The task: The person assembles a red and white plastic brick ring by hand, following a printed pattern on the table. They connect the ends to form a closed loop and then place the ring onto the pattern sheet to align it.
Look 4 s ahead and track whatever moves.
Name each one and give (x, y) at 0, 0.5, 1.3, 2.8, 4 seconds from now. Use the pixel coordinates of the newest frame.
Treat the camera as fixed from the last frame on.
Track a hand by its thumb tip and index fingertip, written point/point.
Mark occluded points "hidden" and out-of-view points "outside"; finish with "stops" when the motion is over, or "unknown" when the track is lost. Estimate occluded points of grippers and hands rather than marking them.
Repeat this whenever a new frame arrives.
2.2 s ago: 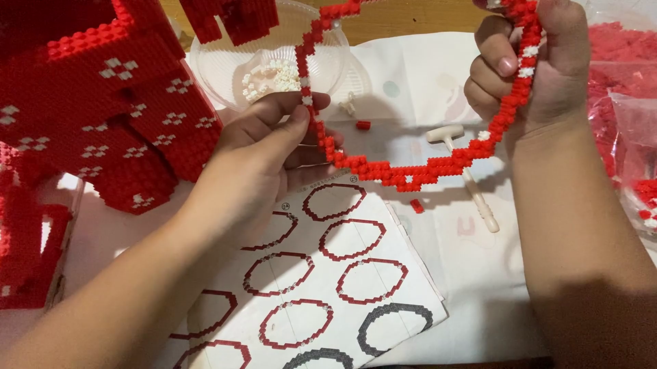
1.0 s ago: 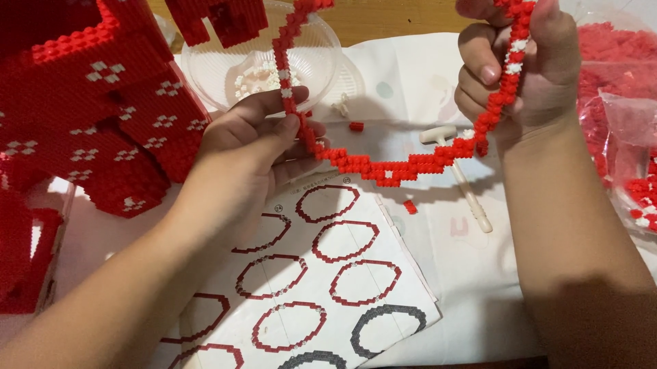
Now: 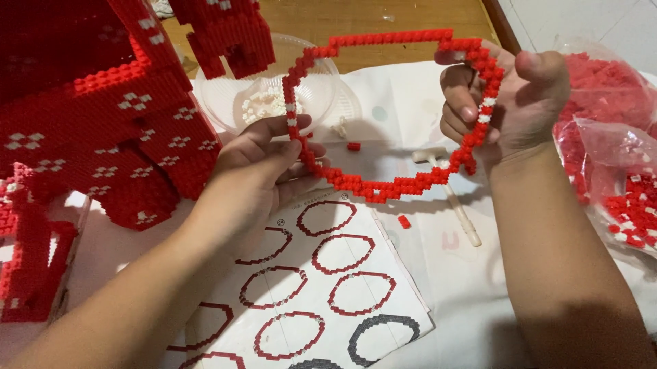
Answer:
red and white brick ring: (392, 113) (396, 126) (457, 152) (387, 124) (386, 122)
left hand: (296, 142)/(307, 126) (298, 144)/(310, 133) (364, 242)/(386, 202) (291, 143)/(297, 106) (281, 129)/(291, 103)
right hand: (516, 63)/(437, 59) (512, 79)/(464, 88) (472, 31)/(447, 69) (495, 76)/(438, 80) (496, 82)/(445, 74)

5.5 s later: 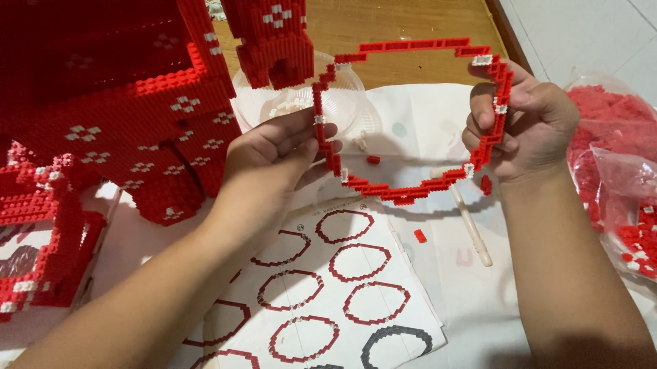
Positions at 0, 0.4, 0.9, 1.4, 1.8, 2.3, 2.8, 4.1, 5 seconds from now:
red and white brick ring: (411, 121) (410, 122) (407, 125) (405, 119) (405, 120) (407, 120) (404, 119) (424, 124) (493, 132)
left hand: (312, 144)/(322, 118) (311, 139)/(321, 114) (306, 138)/(318, 110) (307, 137)/(316, 110) (308, 138)/(318, 113) (306, 139)/(316, 114) (309, 139)/(317, 114) (329, 148)/(334, 116) (342, 182)/(357, 157)
right hand: (515, 103)/(472, 71) (516, 102)/(469, 66) (514, 109)/(456, 74) (508, 97)/(455, 99) (509, 100)/(457, 105) (510, 103)/(453, 104) (501, 95)/(466, 111) (537, 93)/(488, 89) (638, 96)/(547, 100)

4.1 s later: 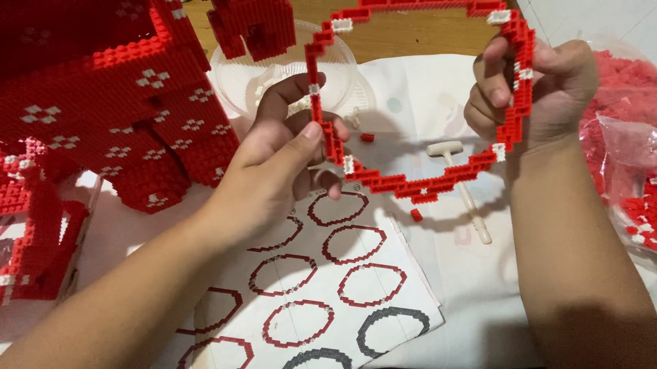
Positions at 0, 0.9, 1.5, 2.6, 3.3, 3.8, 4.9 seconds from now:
red and white brick ring: (419, 97) (493, 103) (483, 153) (423, 88) (405, 74) (410, 73) (408, 156)
left hand: (315, 128)/(321, 92) (331, 164)/(346, 136) (320, 152)/(341, 160) (302, 115)/(307, 83) (294, 111)/(291, 72) (325, 136)/(291, 75) (320, 145)/(326, 124)
right hand: (541, 59)/(489, 56) (655, 57)/(553, 65) (543, 98)/(493, 44) (579, 79)/(452, 111) (517, 63)/(483, 98) (545, 68)/(488, 95) (493, 104)/(459, 86)

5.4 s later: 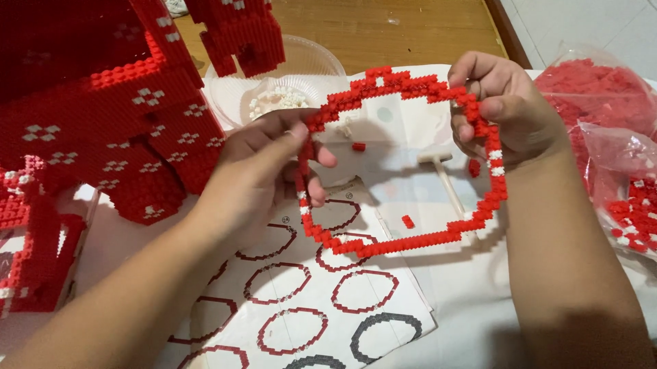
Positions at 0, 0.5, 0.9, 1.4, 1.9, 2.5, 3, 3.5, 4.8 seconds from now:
red and white brick ring: (400, 164) (392, 160) (386, 150) (378, 146) (376, 146) (384, 142) (411, 156) (386, 62) (398, 158)
left hand: (304, 130)/(316, 131) (308, 136)/(326, 121) (261, 100)/(315, 117) (290, 123)/(303, 127) (300, 141)/(311, 123) (305, 135)/(315, 113) (305, 140)/(319, 120) (270, 106)/(329, 119) (314, 147)/(320, 103)
right hand: (476, 108)/(455, 89) (471, 119)/(435, 106) (478, 104)/(439, 94) (460, 110)/(427, 83) (457, 112)/(428, 81) (459, 99)/(432, 68) (494, 95)/(462, 20) (491, 108)/(463, 103) (475, 141)/(478, 110)

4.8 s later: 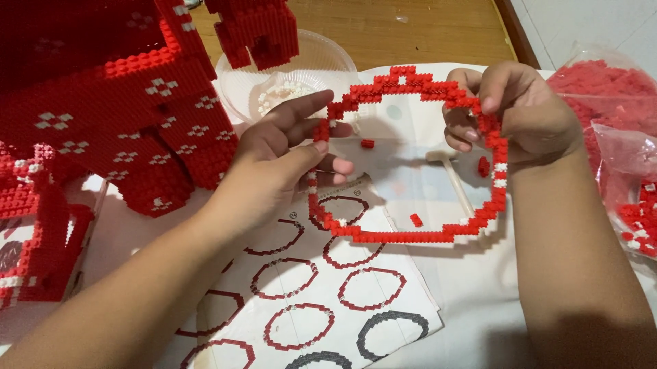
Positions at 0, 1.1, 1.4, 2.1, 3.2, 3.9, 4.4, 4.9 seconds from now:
red and white brick ring: (408, 157) (398, 141) (399, 144) (401, 148) (389, 172) (380, 166) (382, 159) (380, 153)
left hand: (323, 144)/(330, 99) (323, 142)/(328, 94) (325, 141)/(328, 95) (324, 144)/(329, 99) (318, 148)/(334, 144) (315, 142)/(305, 160) (293, 148)/(292, 158) (283, 146)/(295, 144)
right hand: (485, 141)/(492, 109) (469, 108)/(476, 84) (472, 93)/(462, 78) (490, 100)/(455, 77) (466, 125)/(440, 104) (450, 122)/(433, 107) (463, 116)/(446, 95) (466, 110)/(445, 99)

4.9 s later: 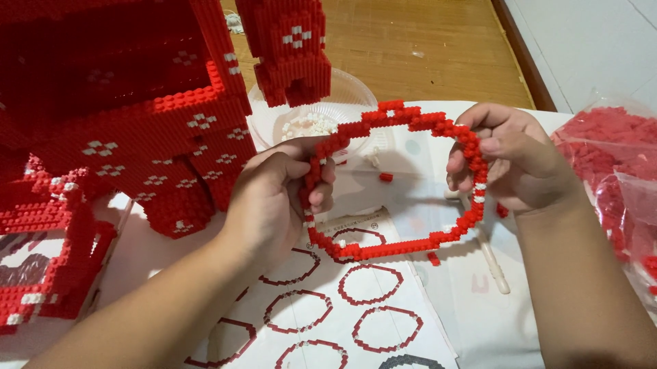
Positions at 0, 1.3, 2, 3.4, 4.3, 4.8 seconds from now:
red and white brick ring: (395, 182) (398, 180) (412, 174) (440, 199) (494, 190) (472, 195)
left hand: (302, 171)/(314, 169) (307, 173)/(332, 158) (327, 172)/(343, 158) (373, 182)/(382, 211) (408, 239)/(427, 226) (416, 250)/(419, 231)
right hand: (480, 146)/(460, 135) (480, 140)/(462, 132) (482, 125)/(472, 117) (489, 123)/(473, 120) (423, 274)/(434, 260) (428, 272)/(429, 262)

